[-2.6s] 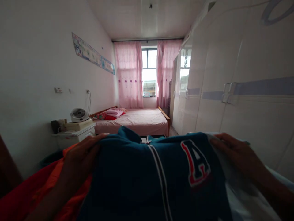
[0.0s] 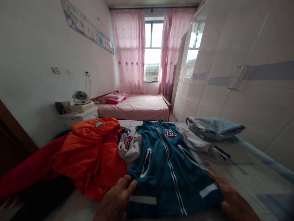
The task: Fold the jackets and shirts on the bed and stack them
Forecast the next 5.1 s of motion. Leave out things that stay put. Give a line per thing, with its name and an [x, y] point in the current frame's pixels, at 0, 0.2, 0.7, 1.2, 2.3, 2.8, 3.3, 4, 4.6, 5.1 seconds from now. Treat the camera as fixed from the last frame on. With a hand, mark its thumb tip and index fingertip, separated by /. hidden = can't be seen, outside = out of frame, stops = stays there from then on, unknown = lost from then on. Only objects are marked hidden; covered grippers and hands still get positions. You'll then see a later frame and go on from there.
teal varsity jacket with gray sleeves: [168, 166] [167, 163] [163, 161] [163, 167] [156, 137] [160, 149] [160, 148] [160, 149] [161, 156] [160, 157]
left hand: [117, 207]/[137, 185] [118, 185]/[131, 174] [119, 189]/[130, 181] [123, 151]/[120, 148] [136, 145]/[137, 139] [131, 139]/[132, 141] [127, 136]/[127, 131] [108, 128]/[106, 123] [148, 167]/[153, 155] [132, 168]/[134, 160]
right hand: [216, 189]/[205, 169] [222, 181]/[215, 165] [222, 184]/[211, 167] [196, 170]/[188, 159] unknown

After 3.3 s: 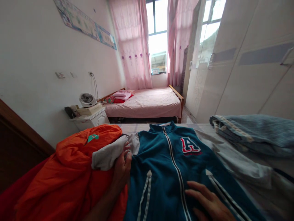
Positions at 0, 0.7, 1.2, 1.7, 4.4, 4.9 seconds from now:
teal varsity jacket with gray sleeves: [178, 175] [181, 187] [182, 192] [180, 191] [178, 178] [178, 177]
left hand: [129, 152]/[130, 144] [100, 145]/[99, 137] outside/[169, 202] [136, 208]/[139, 191] [158, 155]/[158, 148] [171, 199]/[177, 179]
right hand: [197, 206]/[185, 194] [195, 206]/[184, 193] [197, 205]/[185, 187] [180, 182]/[167, 166] [290, 191]/[284, 178] outside

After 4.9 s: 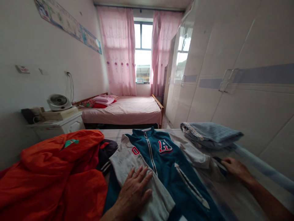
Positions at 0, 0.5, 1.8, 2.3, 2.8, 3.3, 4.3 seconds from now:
teal varsity jacket with gray sleeves: [156, 178] [150, 174] [153, 175] [150, 170] [150, 169] [150, 169] [162, 211]
right hand: [223, 158]/[224, 162] [148, 181]/[143, 177] [186, 151]/[180, 150] [167, 133]/[165, 135] [167, 132]/[164, 127] [157, 134]/[158, 131] [226, 213]/[217, 195]

